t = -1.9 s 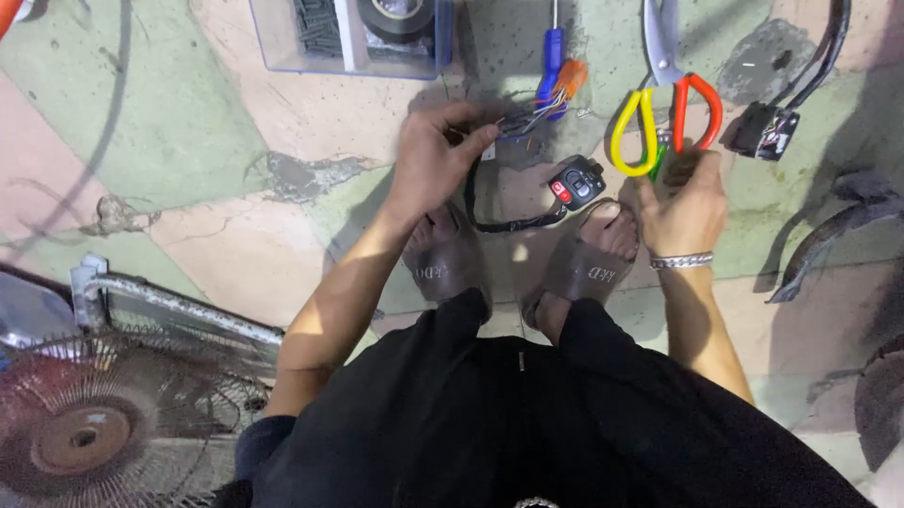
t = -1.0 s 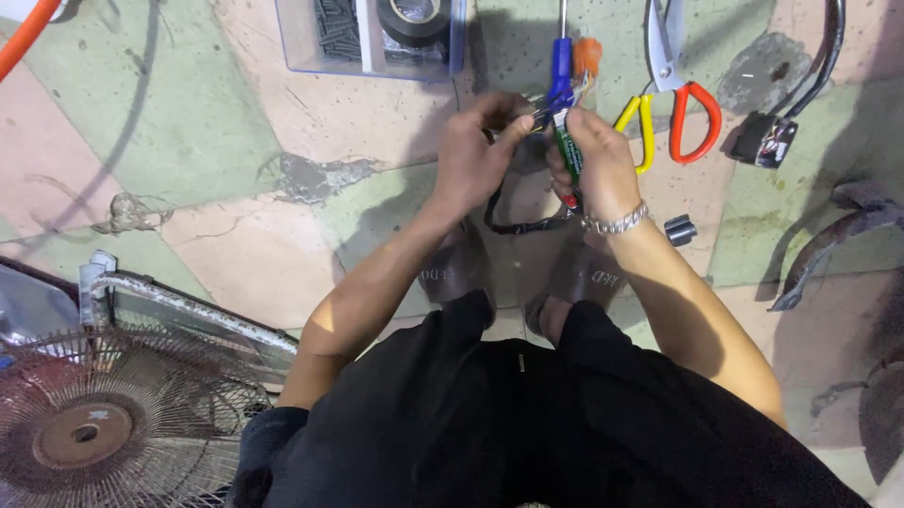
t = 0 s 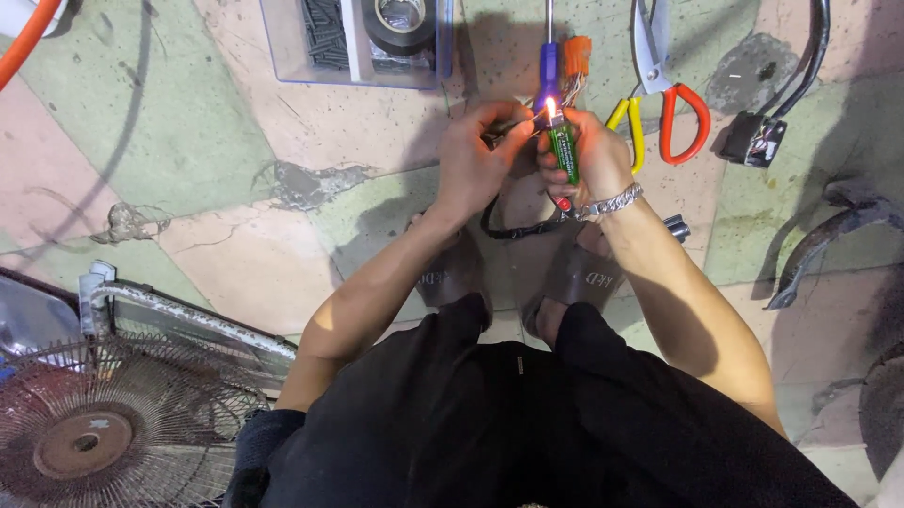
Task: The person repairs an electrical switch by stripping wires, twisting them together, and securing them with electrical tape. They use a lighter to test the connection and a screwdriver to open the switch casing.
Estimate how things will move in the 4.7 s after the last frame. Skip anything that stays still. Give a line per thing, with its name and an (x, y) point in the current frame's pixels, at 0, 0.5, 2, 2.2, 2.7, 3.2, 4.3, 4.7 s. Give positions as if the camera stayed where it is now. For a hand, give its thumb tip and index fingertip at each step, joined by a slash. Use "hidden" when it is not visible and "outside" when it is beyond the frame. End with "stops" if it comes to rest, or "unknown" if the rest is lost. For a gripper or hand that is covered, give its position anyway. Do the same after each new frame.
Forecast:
green lighter: (564, 150) (562, 151) (594, 121) (599, 131) (646, 141) (657, 120) (609, 114) (630, 116)
black switch with red button, cable and orange connector: (564, 206) (562, 205) (572, 196) (573, 200) (583, 201) (583, 202) (576, 193) (573, 192)
left hand: (528, 124)/(524, 117) (526, 123)/(523, 123) (508, 123)/(511, 104) (524, 125)/(524, 97) (563, 139)/(561, 136) (561, 152)/(548, 136) (519, 112)/(522, 106) (564, 82)/(551, 81)
right hand: (570, 106)/(543, 146) (563, 104)/(539, 147) (557, 130)/(565, 125) (560, 134)/(565, 130) (603, 156)/(611, 95) (608, 122)/(594, 102) (570, 109)/(588, 73) (582, 129)/(594, 114)

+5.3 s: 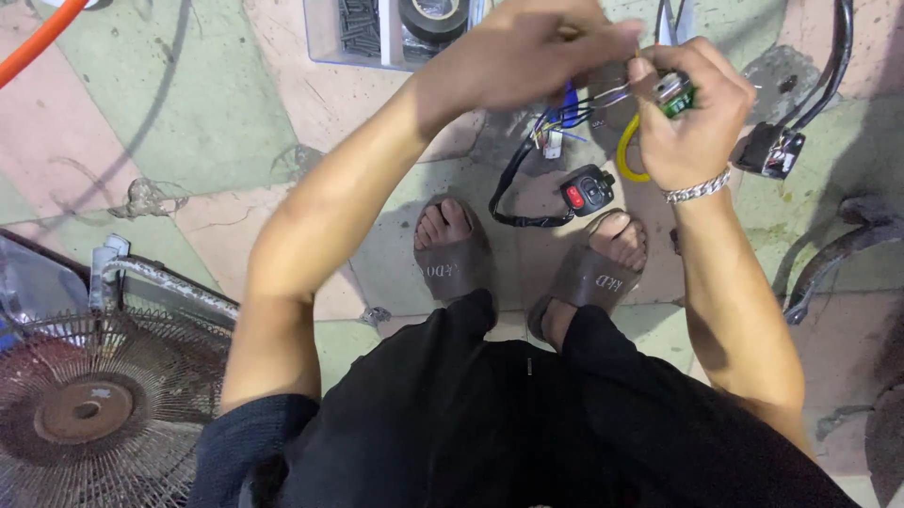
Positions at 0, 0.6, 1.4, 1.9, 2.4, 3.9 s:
green lighter: (674, 96) (701, 80) (606, 158) (608, 157) (612, 154) (596, 154)
black switch with red button, cable and orange connector: (586, 190) (586, 189) (574, 205) stops
left hand: (631, 41)/(601, 75) (545, 137)/(538, 123) (552, 140)/(549, 121) (565, 139)/(557, 124) (554, 145)/(563, 132) (535, 164)/(555, 146)
right hand: (635, 65)/(644, 64) (655, 56)/(665, 64) (560, 155)/(563, 146) (573, 149)/(570, 152) (573, 152)/(579, 146) (560, 153)/(571, 143)

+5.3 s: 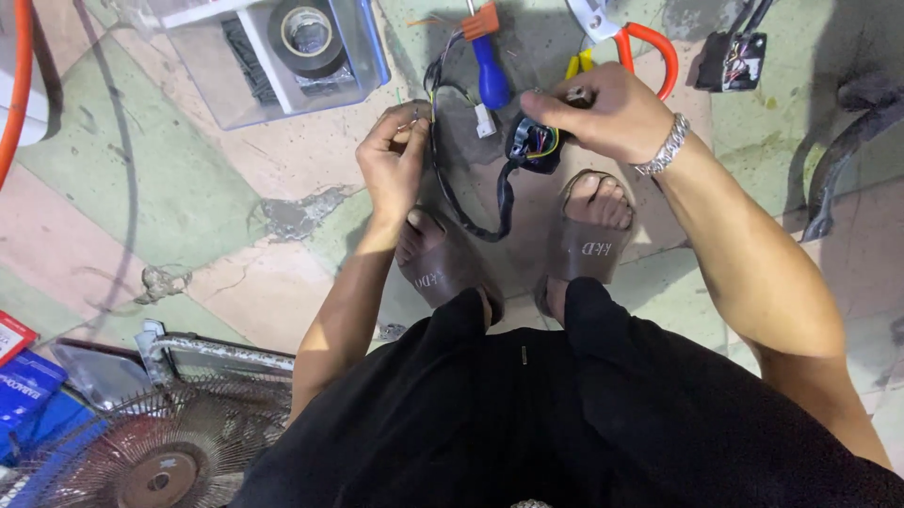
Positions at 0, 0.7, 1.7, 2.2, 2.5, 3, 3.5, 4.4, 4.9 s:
green lighter: (579, 97) (552, 112) outside outside outside (798, 61) (766, 78) (761, 145) (762, 150)
open black switch housing with cable and loose wires: (733, 62) (733, 62) (733, 62) (733, 62) (733, 62) (733, 62) (755, 18) (719, 65) (722, 65)
left hand: (423, 127)/(423, 117) (432, 129)/(426, 106) (432, 122)/(425, 98) (432, 125)/(428, 104) (431, 127)/(427, 105) (432, 125)/(425, 100) (437, 125)/(431, 98) stops
right hand: (531, 110)/(546, 118) (504, 129)/(561, 143) outside outside outside (768, 3)/outside (703, 54)/outside (673, 96)/(795, 16) (682, 92)/(796, 21)

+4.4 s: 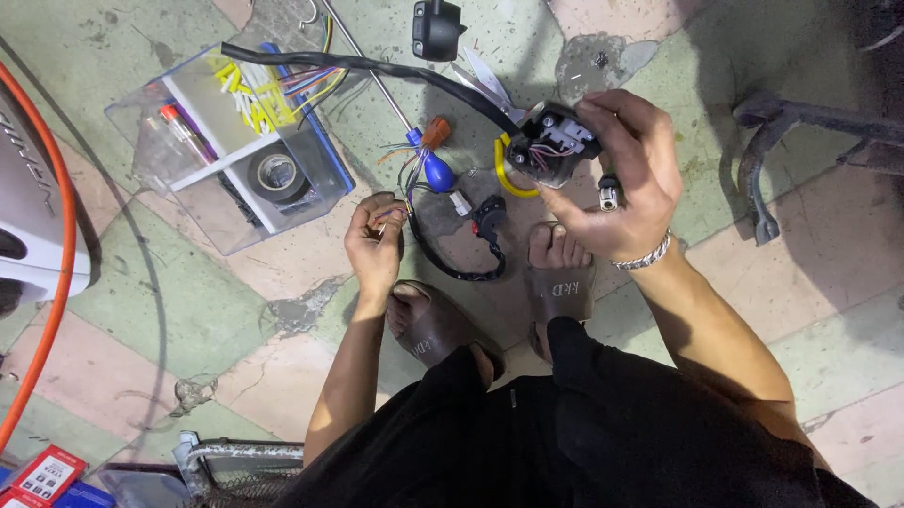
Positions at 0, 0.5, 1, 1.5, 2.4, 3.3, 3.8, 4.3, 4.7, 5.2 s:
green lighter: (610, 192) (611, 196) (615, 199) (604, 202) (619, 101) stops
black switch with red button, cable and orange connector: (486, 216) (486, 215) (487, 217) (487, 238) stops
open black switch housing with cable and loose wires: (554, 144) (554, 145) (555, 149) (543, 159) (354, 216) (321, 234) (326, 237) (317, 245) (319, 243) (305, 248)
blue-handled screwdriver: (410, 131) (410, 131) (410, 131) (410, 131) (427, 123) (568, 256) (586, 245) (589, 242) (585, 244) (535, 289)
left hand: (398, 216)/(389, 198) (398, 216)/(388, 197) (399, 216)/(390, 197) (411, 224)/(377, 194) (301, 205)/(355, 171) (295, 226)/(312, 197) (298, 228)/(316, 197) (287, 234)/(308, 204) (294, 234)/(312, 203) (298, 261)/(318, 214)
right hand: (537, 169)/(582, 107) (540, 165)/(584, 111) (541, 171)/(589, 116) (526, 193)/(563, 123) (452, 172)/(467, 143) (642, 277)/(649, 245) (659, 262)/(656, 234) (663, 258)/(660, 230) (657, 262)/(656, 234) (612, 286)/(584, 307)

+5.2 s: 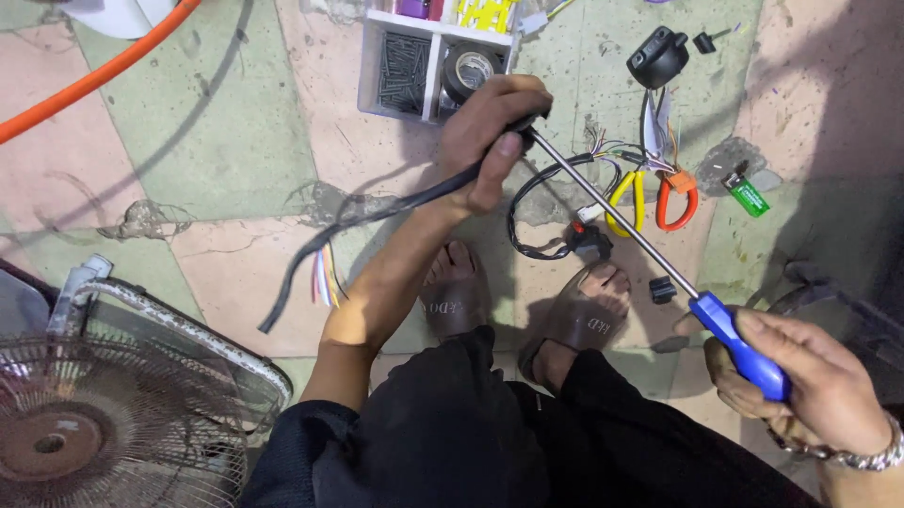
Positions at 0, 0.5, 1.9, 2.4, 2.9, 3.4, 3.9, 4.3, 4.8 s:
open black switch housing with cable and loose wires: (520, 130) (517, 131) (529, 139) (559, 157) (568, 165) (540, 148) (552, 155) (555, 133) (541, 147)
blue-handled screwdriver: (692, 292) (699, 253) (812, 219) (601, 191) (585, 201) (681, 187) (721, 252) (590, 206) (599, 198)
left hand: (516, 137)/(549, 109) (509, 114)/(534, 99) (509, 113)/(542, 106) (545, 122)/(576, 118) (563, 136)/(587, 140) (517, 117)/(555, 112) (535, 137)/(569, 118) (543, 131)/(568, 105) (516, 118)/(556, 121)
right hand: (745, 321)/(686, 329) (713, 265)/(737, 255) (686, 150)/(702, 158) (571, 157)/(576, 156) (575, 198)/(589, 173) (650, 173)/(667, 165) (660, 207)/(673, 220) (602, 219)/(596, 247) (584, 201)/(578, 223)

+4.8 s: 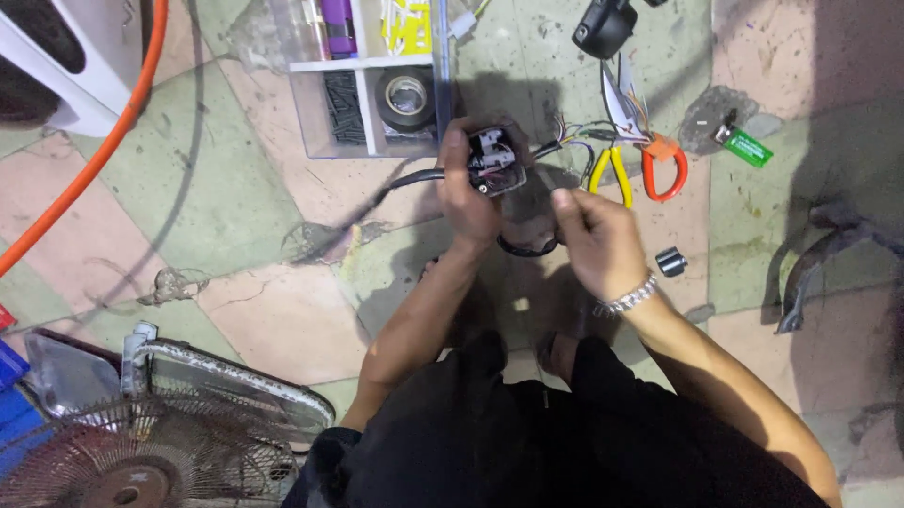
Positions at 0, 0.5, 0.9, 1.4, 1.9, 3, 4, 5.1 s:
black switch with red button, cable and orange connector: (531, 248) (531, 248) (531, 248) (531, 248) (531, 248) (531, 248) (531, 248) (590, 215)
open black switch housing with cable and loose wires: (494, 159) (524, 168) (533, 173) (535, 169) (529, 155) (526, 161) (505, 124) (505, 124)
blue-handled screwdriver: (571, 196) (580, 184) (643, 172) (628, 150) (613, 136) (599, 132) hidden (785, 157)
left hand: (463, 136)/(505, 130) (495, 151)/(534, 128) (505, 158)/(555, 135) (524, 128)/(562, 134) (502, 180)/(506, 177) (506, 167)/(505, 181) (513, 197)/(509, 177) (552, 246)/(553, 222)
right hand: (560, 199)/(558, 221) (537, 170)/(548, 177) (572, 165)/(582, 179) (574, 135)/(589, 163) (559, 123)/(559, 135) (550, 130)/(554, 143) unknown

